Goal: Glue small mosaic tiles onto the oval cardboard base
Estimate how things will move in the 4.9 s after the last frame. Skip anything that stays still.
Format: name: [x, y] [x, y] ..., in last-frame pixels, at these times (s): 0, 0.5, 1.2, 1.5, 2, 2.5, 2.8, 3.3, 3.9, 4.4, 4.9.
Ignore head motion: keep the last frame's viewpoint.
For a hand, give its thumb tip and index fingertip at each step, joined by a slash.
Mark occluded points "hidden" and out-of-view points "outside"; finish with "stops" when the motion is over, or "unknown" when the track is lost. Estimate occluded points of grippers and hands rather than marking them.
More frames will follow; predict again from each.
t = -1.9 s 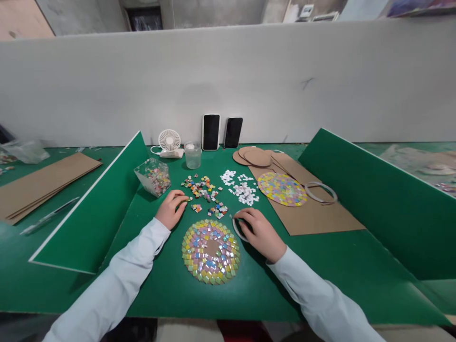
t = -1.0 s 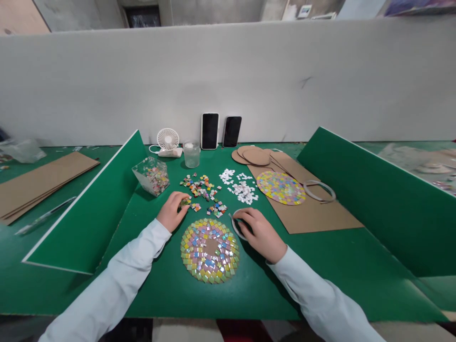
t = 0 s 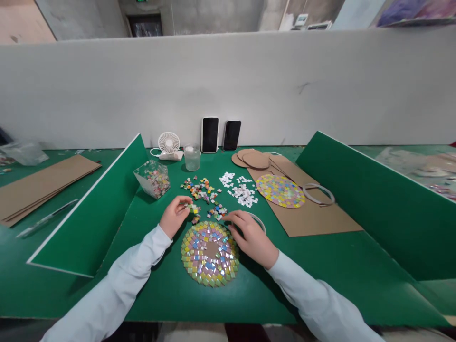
left hand: [189, 208]/[190, 202] [194, 212]/[191, 199] [195, 205]/[190, 211] [197, 207]/[197, 205] [198, 210]/[199, 207] [202, 212]/[196, 209] [201, 212]/[194, 208] [203, 214]/[194, 208] [203, 216]/[196, 209] stops
right hand: [231, 225]/[221, 221] [199, 212]/[193, 211] [199, 212]/[199, 216] [198, 214]/[202, 218] [199, 213]/[201, 217] [197, 218]/[198, 216] [199, 216]/[198, 219] [203, 214]/[199, 213] [202, 214]/[200, 214] [203, 211]/[202, 212] [201, 216]/[200, 215]

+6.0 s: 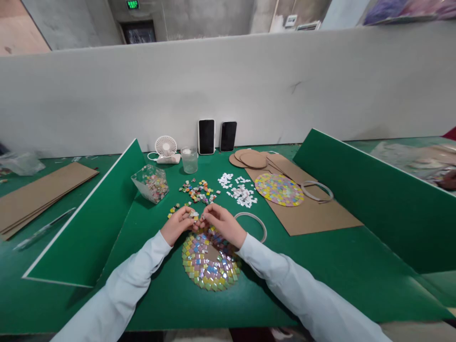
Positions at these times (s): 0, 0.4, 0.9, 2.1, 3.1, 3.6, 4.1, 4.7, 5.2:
cluster of yellow-green mosaic tiles: [195, 216] [196, 218] [197, 217] [194, 219] hidden hidden hidden [195, 222] [171, 210]
left hand: [199, 221]/[194, 215] [200, 223]/[200, 214] [204, 225]/[200, 221] [195, 208]/[196, 216] [202, 218]/[202, 218] [203, 217]/[202, 223] [203, 217]/[198, 227] [200, 214]/[199, 222] [173, 199]/[175, 198]
right hand: [203, 214]/[205, 216] [208, 211]/[203, 216] [201, 217]/[200, 216] [200, 221]/[198, 223] [199, 221]/[200, 222] [200, 222]/[201, 224] [200, 223]/[202, 225] [207, 216]/[207, 220] [218, 205]/[214, 204]

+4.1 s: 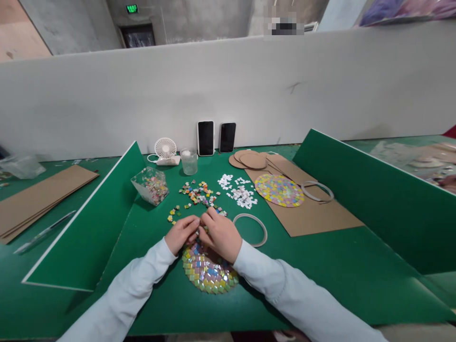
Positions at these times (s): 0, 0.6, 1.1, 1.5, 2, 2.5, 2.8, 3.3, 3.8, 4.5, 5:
cluster of yellow-green mosaic tiles: hidden [195, 225] [171, 213] hidden hidden hidden hidden hidden hidden hidden hidden
cluster of orange, pink and blue mosaic tiles: hidden hidden [198, 224] [198, 224] [198, 224] [198, 224] [198, 224] [192, 220] [187, 217] [179, 209] [190, 216]
left hand: [203, 219]/[199, 229] [200, 216]/[199, 224] [173, 201]/[174, 200] [188, 213]/[189, 213] [192, 216]/[189, 217] [187, 213]/[191, 210] [184, 214]/[190, 215] [195, 222]/[201, 219] [191, 220]/[191, 210] [177, 203]/[181, 204] [191, 207]/[186, 212]
right hand: [201, 225]/[202, 227] [207, 218]/[207, 223] [218, 207]/[214, 206] [221, 205]/[219, 205] [218, 203]/[219, 208] [220, 212]/[216, 209] [219, 206]/[214, 210] [217, 206]/[214, 211] [217, 206]/[214, 211] [217, 201]/[214, 208] [198, 222]/[198, 218]

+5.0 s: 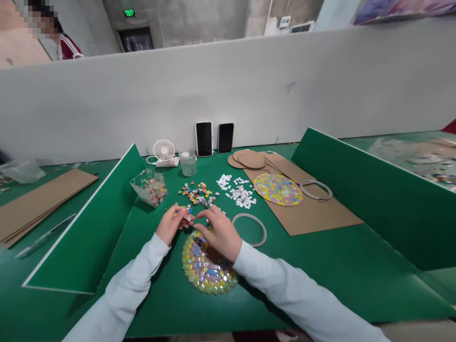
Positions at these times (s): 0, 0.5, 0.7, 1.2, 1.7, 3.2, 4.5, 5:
cluster of orange, pink and blue mosaic tiles: [188, 218] [195, 217] [197, 217] [183, 211] [179, 210] hidden hidden hidden
left hand: [190, 208]/[185, 213] [200, 217]/[195, 210] [199, 218]/[199, 212] [188, 212]/[187, 207] [184, 216]/[183, 205] [205, 198]/[202, 190] [168, 191]/[178, 191] [198, 210]/[193, 209]
right hand: [196, 223]/[197, 219] [198, 222]/[198, 223] [198, 220]/[200, 223] [207, 211]/[209, 212] [231, 199]/[230, 196] [220, 205]/[215, 206] [209, 209]/[209, 212] [213, 209]/[209, 210]

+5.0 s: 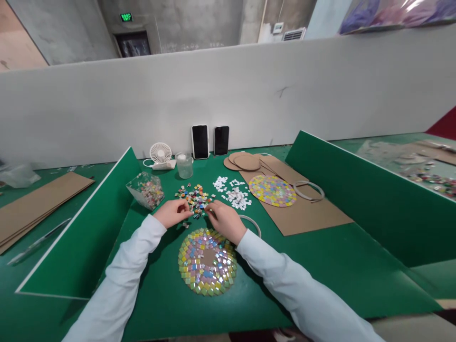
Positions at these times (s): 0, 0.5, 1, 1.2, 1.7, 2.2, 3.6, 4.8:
left hand: [195, 212]/[189, 212] [191, 220]/[188, 221] [189, 217]/[185, 216] [182, 214]/[179, 215] [178, 211]/[175, 214] [177, 203]/[175, 208] [207, 216]/[210, 217] [214, 218]/[214, 217]
right hand: [209, 211]/[206, 212] [214, 206]/[208, 210] [221, 220]/[213, 226] [224, 219]/[216, 223] [215, 212]/[212, 217] [219, 211]/[212, 211] [232, 223]/[225, 223] [215, 220]/[217, 217]

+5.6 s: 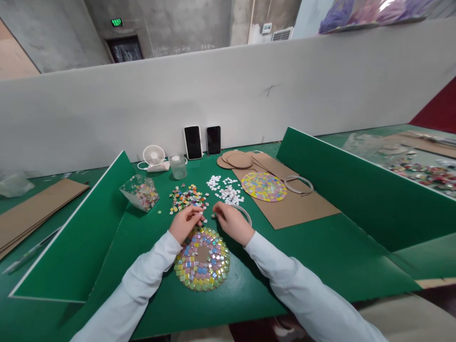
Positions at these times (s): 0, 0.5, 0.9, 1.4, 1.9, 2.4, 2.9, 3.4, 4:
left hand: [203, 214]/[204, 211] [206, 221]/[208, 218] [207, 224]/[209, 220] [209, 220]/[208, 222] [204, 222]/[205, 219] [204, 219]/[206, 222] [205, 221]/[203, 227] [204, 214]/[201, 224] [204, 214]/[199, 223]
right hand: [220, 214]/[213, 215] [211, 218]/[205, 209] [211, 219]/[205, 207] [210, 219]/[204, 211] [207, 221]/[201, 219] [209, 219]/[206, 221] stops

